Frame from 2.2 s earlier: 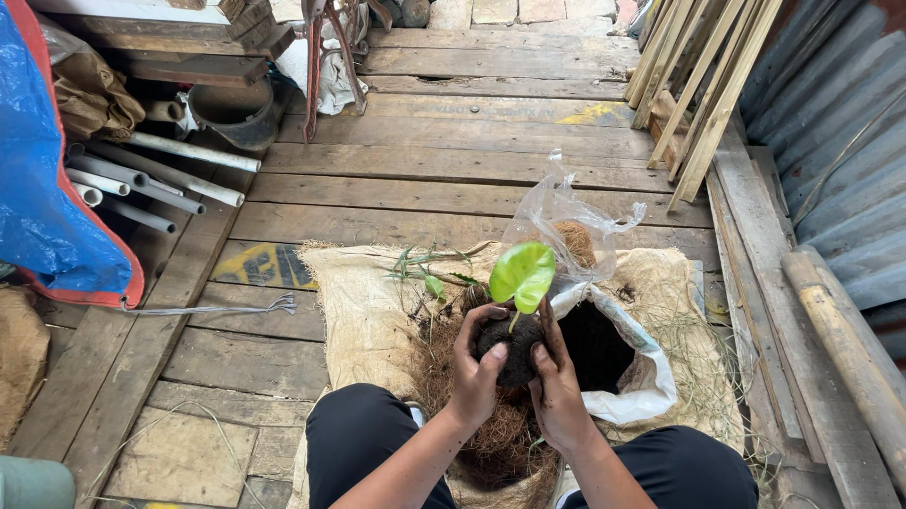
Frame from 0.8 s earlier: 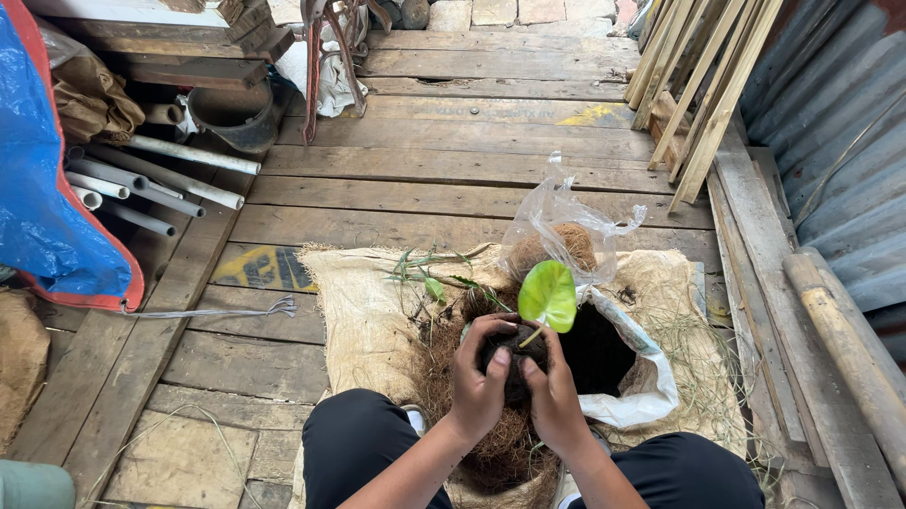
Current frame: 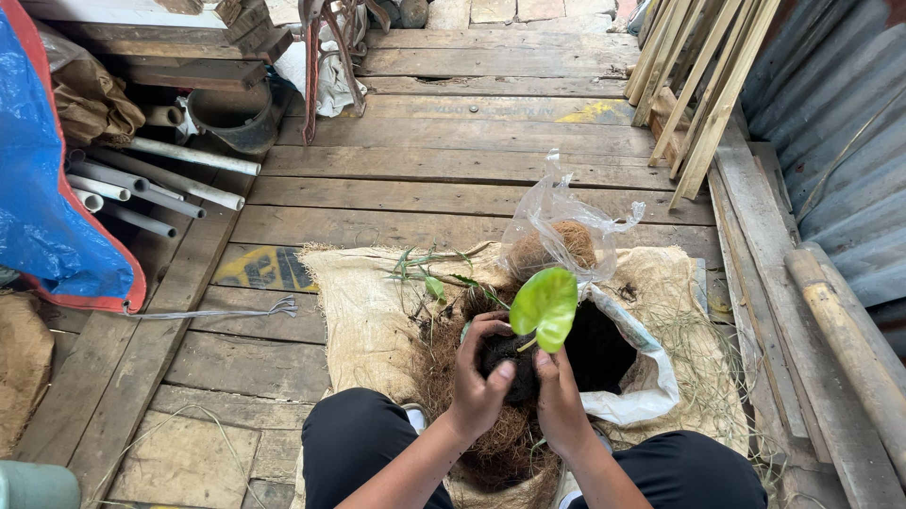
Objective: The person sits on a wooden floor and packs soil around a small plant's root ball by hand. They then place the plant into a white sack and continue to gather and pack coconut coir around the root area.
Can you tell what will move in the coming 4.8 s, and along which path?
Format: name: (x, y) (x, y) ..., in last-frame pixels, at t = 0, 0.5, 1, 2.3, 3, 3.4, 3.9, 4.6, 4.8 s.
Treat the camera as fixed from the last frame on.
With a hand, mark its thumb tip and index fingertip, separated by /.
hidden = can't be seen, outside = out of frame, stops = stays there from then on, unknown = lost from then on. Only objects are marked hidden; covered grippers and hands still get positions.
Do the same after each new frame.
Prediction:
left hand: (512, 364)/(510, 334) (522, 369)/(509, 333) (519, 365)/(513, 337) (518, 363)/(510, 335) (519, 365)/(516, 329) (535, 373)/(514, 321) (493, 358)/(508, 318) stops
right hand: (546, 350)/(532, 320) (554, 359)/(538, 319) (542, 355)/(523, 338) (533, 361)/(524, 339) (548, 347)/(524, 330) (563, 348)/(531, 327) (571, 340)/(529, 322) (533, 369)/(527, 327) (546, 358)/(526, 324)

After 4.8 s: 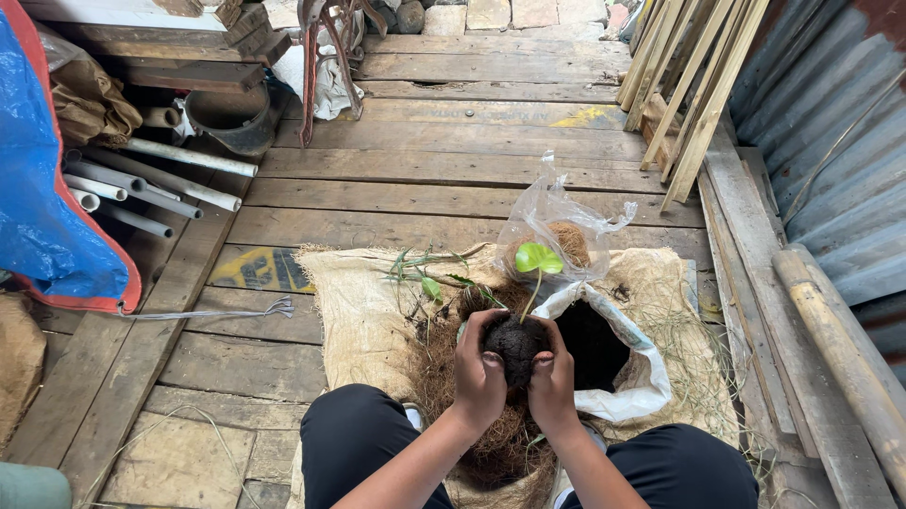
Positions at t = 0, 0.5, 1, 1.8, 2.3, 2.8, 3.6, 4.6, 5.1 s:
dark soil ball with green-leafed plant: (515, 346) (503, 339) (501, 340) (493, 338) (513, 333) (508, 330) (510, 334) stops
left hand: (493, 356)/(504, 316) (479, 339)/(493, 312) (466, 341)/(489, 311) (447, 334)/(482, 309) (474, 337)/(505, 299) (519, 344)/(502, 306) (504, 336)/(496, 302) stops
right hand: (545, 356)/(525, 323) (529, 354)/(517, 310) (503, 367)/(518, 309) (512, 358)/(516, 311) (551, 327)/(532, 306) (544, 334)/(538, 298) (554, 334)/(525, 307) (529, 336)/(527, 309) (545, 331)/(526, 310)

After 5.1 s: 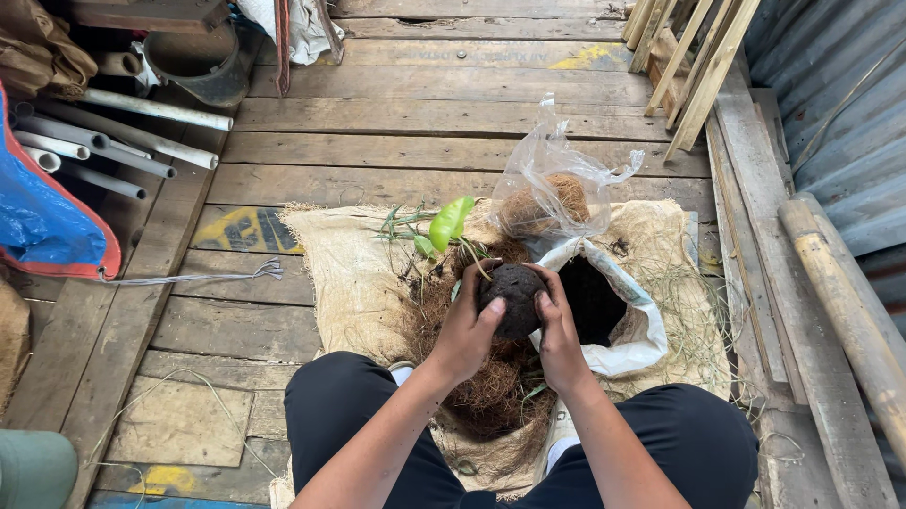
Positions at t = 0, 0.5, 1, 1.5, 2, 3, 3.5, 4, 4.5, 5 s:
dark soil ball with green-leafed plant: (511, 297) (510, 302) (518, 305) (521, 315) (531, 316) (521, 307) (526, 290) (523, 299) stops
left hand: (503, 298)/(497, 263) (480, 306)/(488, 269) (504, 324)/(501, 274) (519, 343)/(502, 276) (543, 353)/(505, 286) (540, 340)/(501, 275) (531, 315)/(496, 265) (535, 332)/(503, 265) (535, 334)/(497, 267) (515, 331)/(494, 265)
right hand: (541, 293)/(521, 271) (535, 291)/(528, 270) (525, 315)/(531, 274) (546, 317)/(537, 281) (543, 320)/(540, 282) (545, 311)/(540, 272) (548, 292)/(551, 269) (538, 306)/(540, 274) stops

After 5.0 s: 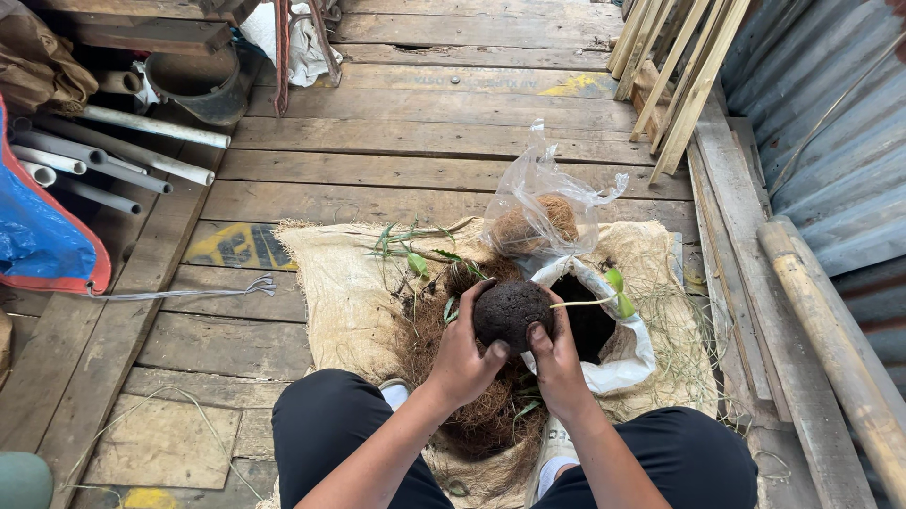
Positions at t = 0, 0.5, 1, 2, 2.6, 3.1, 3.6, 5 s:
dark soil ball with green-leafed plant: (512, 315) (513, 319) (509, 323) (484, 316) (499, 343) (476, 356) (505, 338) (507, 343)
left hand: (509, 345)/(488, 281) (494, 329)/(495, 293) (511, 345)/(494, 295) (450, 300)/(479, 290) (461, 314)/(496, 312) (422, 319)/(467, 277) (483, 330)/(496, 297) (506, 351)/(505, 307)
right hand: (536, 325)/(536, 288) (531, 335)/(535, 288) (528, 336)/(532, 290) (535, 348)/(519, 302) (525, 352)/(510, 306) (515, 360)/(489, 311) (529, 355)/(517, 303) (536, 354)/(522, 317)

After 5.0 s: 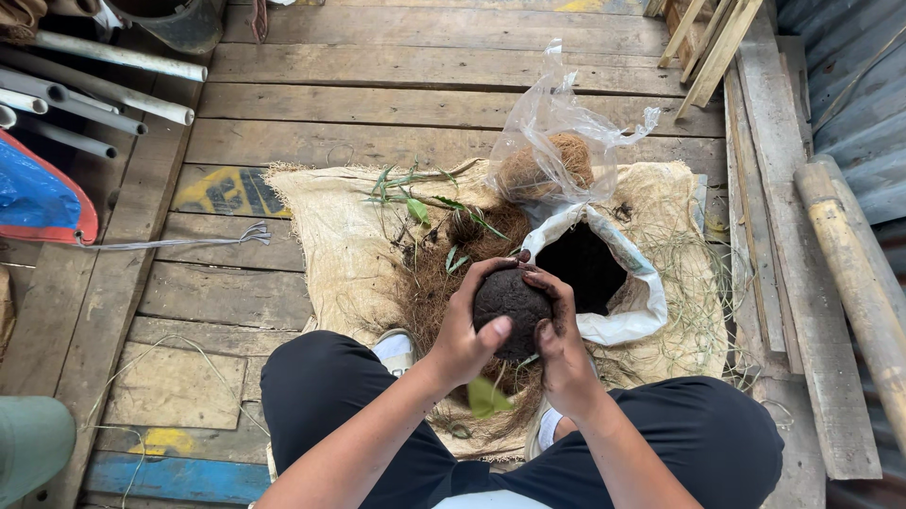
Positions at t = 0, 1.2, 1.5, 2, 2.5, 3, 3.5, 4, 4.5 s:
dark soil ball with green-leafed plant: (511, 310) (520, 305) (501, 324) (473, 302) (490, 314) (496, 314) (491, 302) (477, 302) (492, 301)
left hand: (510, 321)/(510, 266) (508, 329)/(519, 264) (504, 352)/(518, 303) (411, 264)/(465, 265) (442, 285)/(469, 273) (456, 275)/(489, 270) (442, 262)/(482, 263) (432, 265)/(484, 261) (442, 261)/(494, 262)
right hand: (544, 324)/(529, 279) (560, 301)/(532, 266) (552, 317)/(510, 280) (480, 345)/(502, 272) (509, 343)/(515, 286) (497, 336)/(514, 280) (482, 323)/(527, 263) (459, 339)/(504, 268) (527, 302)/(520, 261)

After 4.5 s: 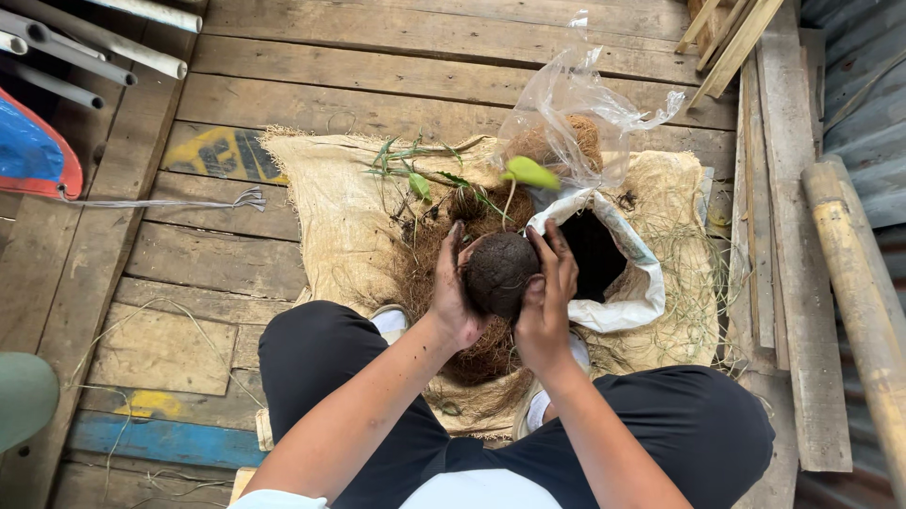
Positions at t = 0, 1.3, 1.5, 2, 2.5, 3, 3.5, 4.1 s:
dark soil ball with green-leafed plant: (500, 273) (489, 271) (504, 267) (504, 277) (481, 274) (480, 275) (489, 279) (494, 281)
left hand: (450, 229)/(503, 234) (440, 237)/(475, 236) (458, 239)/(495, 228) (456, 239)/(501, 243) (429, 236)/(480, 237) (439, 245)/(471, 238) (456, 246)/(487, 241) (472, 248)/(489, 249)
right hand: (538, 275)/(532, 233) (499, 290)/(524, 235) (499, 297)/(540, 234) (502, 307)/(531, 246) (497, 306)/(514, 279) (484, 323)/(497, 276) (506, 313)/(518, 268) (484, 321)/(504, 270)

